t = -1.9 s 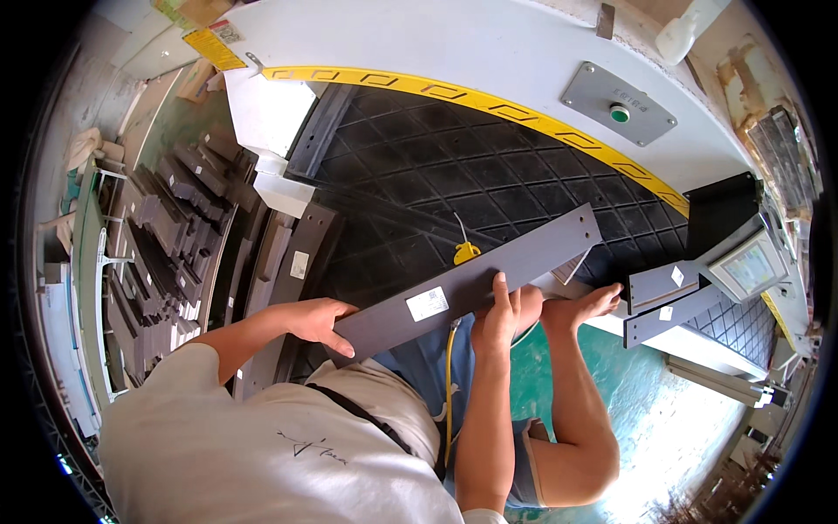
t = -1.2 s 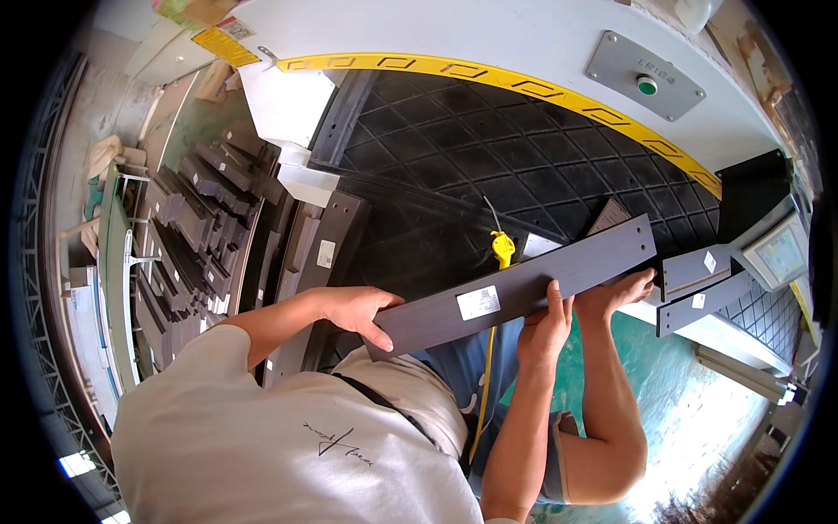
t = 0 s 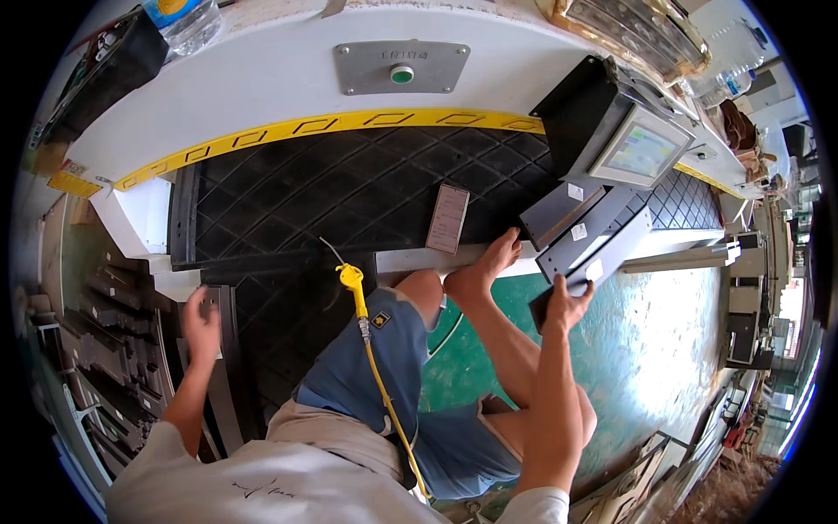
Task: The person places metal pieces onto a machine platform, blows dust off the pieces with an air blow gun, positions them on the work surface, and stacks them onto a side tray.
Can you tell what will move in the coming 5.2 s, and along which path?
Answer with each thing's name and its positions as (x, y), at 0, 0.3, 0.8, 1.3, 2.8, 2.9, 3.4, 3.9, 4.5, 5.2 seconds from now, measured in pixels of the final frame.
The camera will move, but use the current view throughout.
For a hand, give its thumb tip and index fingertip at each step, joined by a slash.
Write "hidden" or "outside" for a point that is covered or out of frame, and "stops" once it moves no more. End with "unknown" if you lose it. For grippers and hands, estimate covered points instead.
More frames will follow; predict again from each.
long dark brown panel with white label: (600, 266) (599, 247) (594, 230) (584, 228) stops
long dark brown panel with white label: (217, 367) (217, 367) (220, 381) (238, 326) (293, 259) (290, 264) (293, 265) (293, 294) (273, 301) (272, 260)
yellow air blow gun: (354, 283) (354, 283) (354, 283) (354, 283) (309, 391) (316, 382) (335, 300) (345, 241) (373, 253) (362, 366)
left hand: (211, 307)/(202, 289) (218, 371)/(194, 359) (238, 403)/(204, 375) (261, 339)/(226, 314) (300, 363)/(263, 338) (300, 362)/(264, 338) (311, 298)/(277, 273) (311, 333)/(279, 302) (282, 324)/(266, 301) (285, 285)/(269, 253)
right hand: (559, 275)/(593, 281) (563, 261)/(596, 263) (572, 236)/(604, 240) (363, 291)/(378, 268) (329, 404)/(328, 381) (335, 387)/(338, 364) (346, 312)/(349, 298) (351, 246)/(349, 244) (396, 261)/(385, 277) (382, 376)/(374, 365)

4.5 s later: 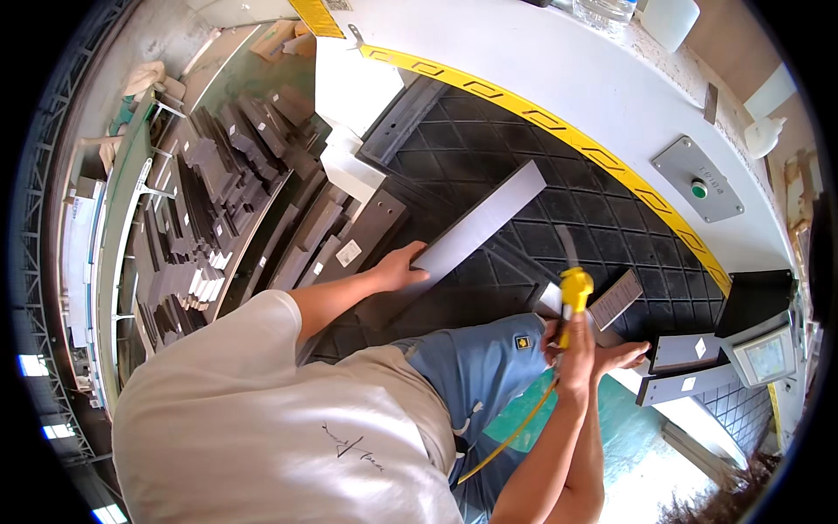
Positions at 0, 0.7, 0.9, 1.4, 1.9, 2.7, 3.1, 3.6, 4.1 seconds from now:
long dark brown panel with white label: (443, 255) (470, 224) (480, 225) (488, 213) (495, 175) (486, 168) (489, 170) (487, 172) (495, 180)
yellow air blow gun: (574, 292) (493, 370) (536, 344) (488, 281) (507, 288) (629, 323) (681, 296) hidden hidden
left hand: (428, 276)/(426, 247) (458, 249)/(463, 214) (455, 289)/(460, 256) (425, 315)/(450, 306) (456, 266)/(473, 249) (442, 258)/(456, 236) stops
right hand: (582, 311)/(559, 315) (498, 387)/(492, 373) (510, 363)/(513, 344) (469, 302)/(485, 282) (483, 307)/(490, 292) (586, 346)/(616, 311) (640, 328)/(660, 293) (606, 331)/(650, 352) (637, 345)/(645, 358)

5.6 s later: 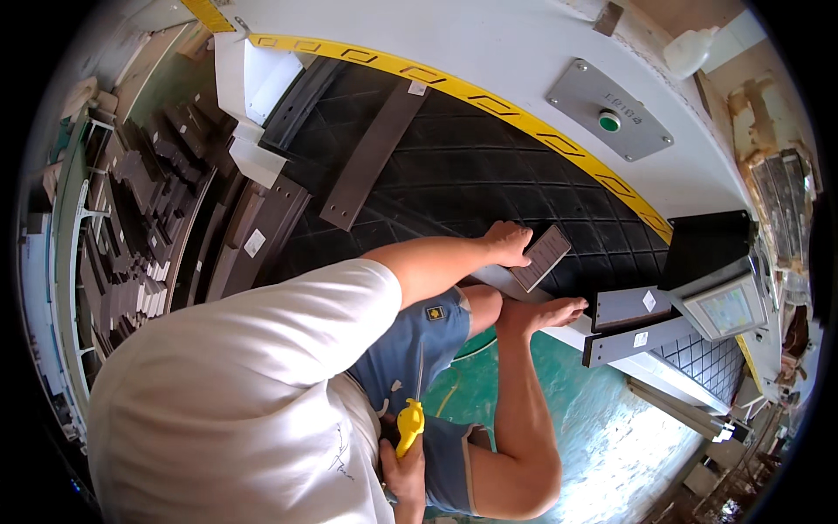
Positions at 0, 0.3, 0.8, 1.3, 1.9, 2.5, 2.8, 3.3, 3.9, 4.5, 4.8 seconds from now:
yellow air blow gun: (410, 424) (447, 434) (413, 426) (391, 405) (397, 404) (396, 378) (393, 377) (393, 381) (393, 380) (434, 434) (439, 429)
left hand: (529, 265)/(523, 245) (534, 244)/(521, 242) (524, 267)/(522, 253) (525, 270)/(520, 254) (546, 286)/(550, 286) outside outside outside outside (481, 235)/(473, 255) (522, 255)/(518, 239)
right hand: (386, 440)/(403, 416) (412, 440)/(429, 419) (390, 434)/(403, 420) (376, 414)/(392, 396) (379, 412)/(397, 394) (570, 301)/(582, 305) (538, 286)/(584, 306) (586, 305)/(582, 304) (546, 288)/(586, 307) (534, 324)/(539, 329) (417, 432)/(428, 421)

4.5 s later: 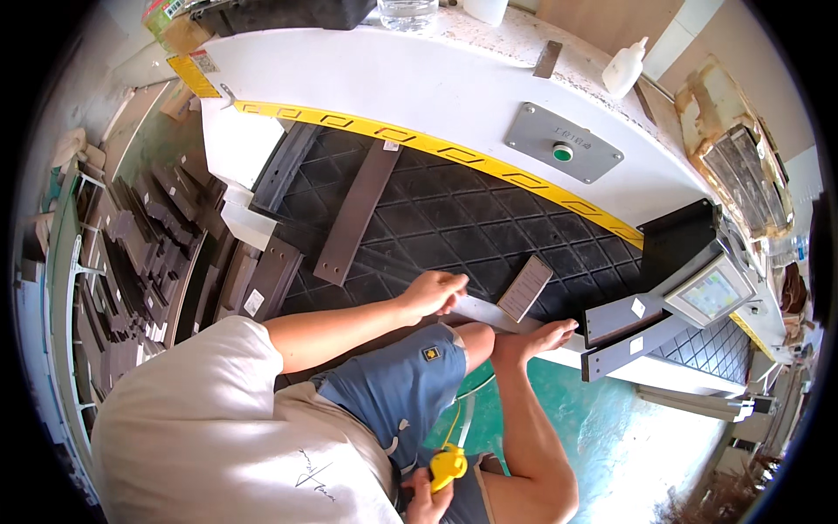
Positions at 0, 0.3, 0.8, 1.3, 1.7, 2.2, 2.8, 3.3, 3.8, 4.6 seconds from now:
long dark brown panel with white label: (357, 207) (357, 207) (357, 207) (357, 207) (351, 215) (348, 280) (340, 292) (348, 293) (365, 229) (377, 214)
yellow air blow gun: (446, 468) (452, 463) (457, 457) (447, 470) (416, 411) (407, 333) (417, 281) (463, 358) (466, 379) (413, 388)
left hand: (470, 276)/(464, 296) (511, 291)/(506, 276) (511, 257)/(502, 262) (434, 206)/(427, 196) (382, 221)/(369, 193) (355, 318)/(346, 286) (355, 327)/(347, 297) (371, 304)/(371, 256) (375, 224)/(409, 221) (387, 324)/(418, 306)
right hand: (530, 352)/(537, 356) (430, 466)/(440, 457) (430, 472)/(442, 454) (421, 483)/(440, 468) (403, 432)/(405, 428) (394, 350)/(411, 344) (402, 296)/(414, 297) (436, 371)/(441, 356) (446, 398)/(449, 377) (400, 403)/(395, 395)

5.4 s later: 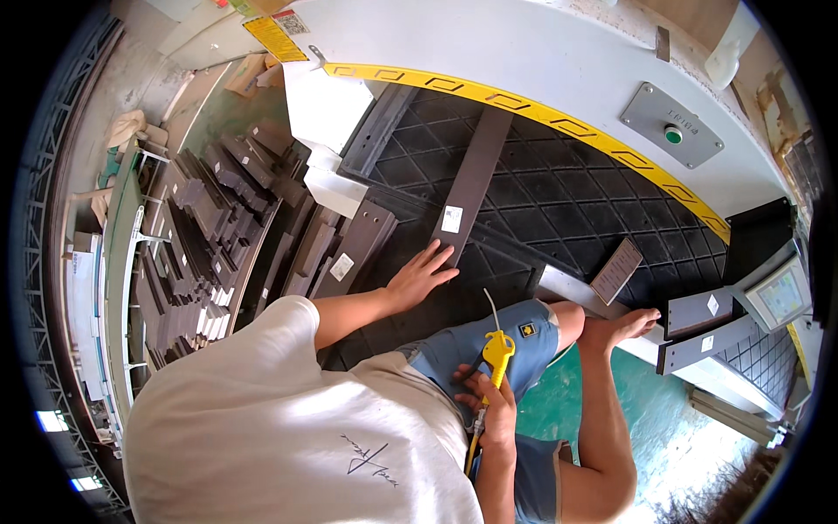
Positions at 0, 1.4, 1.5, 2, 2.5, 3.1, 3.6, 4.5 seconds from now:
yellow air blow gun: (498, 355) (586, 333) (630, 317) (677, 238) outside (626, 523) outside (498, 429)
left hand: (435, 280)/(454, 270) (429, 254)/(444, 238) (430, 254)/(445, 239) (432, 254)/(447, 238) (430, 256)/(445, 239) (426, 247)/(440, 230) (507, 222)/(509, 211) (614, 263)/(603, 253)
right hand: (484, 376)/(480, 362) (545, 369)/(567, 328) (581, 357)/(600, 313) (639, 282)/(654, 240) (618, 297)/(651, 312) (660, 325)/(654, 318) (655, 313)/(653, 310) (479, 429)/(492, 436)

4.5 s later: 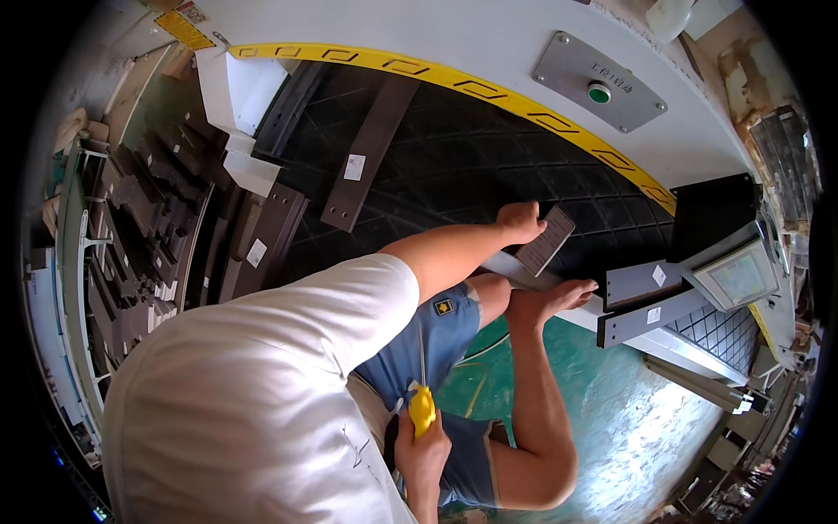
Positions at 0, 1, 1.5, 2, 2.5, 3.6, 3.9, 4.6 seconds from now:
yellow air blow gun: (422, 411) hidden hidden hidden hidden (420, 460) (454, 457) (448, 385)
left hand: (548, 231)/(535, 221) (537, 249)/(533, 232) (533, 252)/(530, 235) (537, 240)/(531, 234) (532, 249)/(530, 234) (537, 246)/(527, 234) (537, 227)/(527, 228) (386, 168)/(370, 137)
right hand: (401, 413)/(417, 419) (550, 265)/(595, 284) (530, 266)/(595, 283) (533, 268)/(595, 282) (534, 269)/(593, 281) (523, 330)/(535, 332) (439, 442)/(444, 445) (422, 408)/(442, 386)

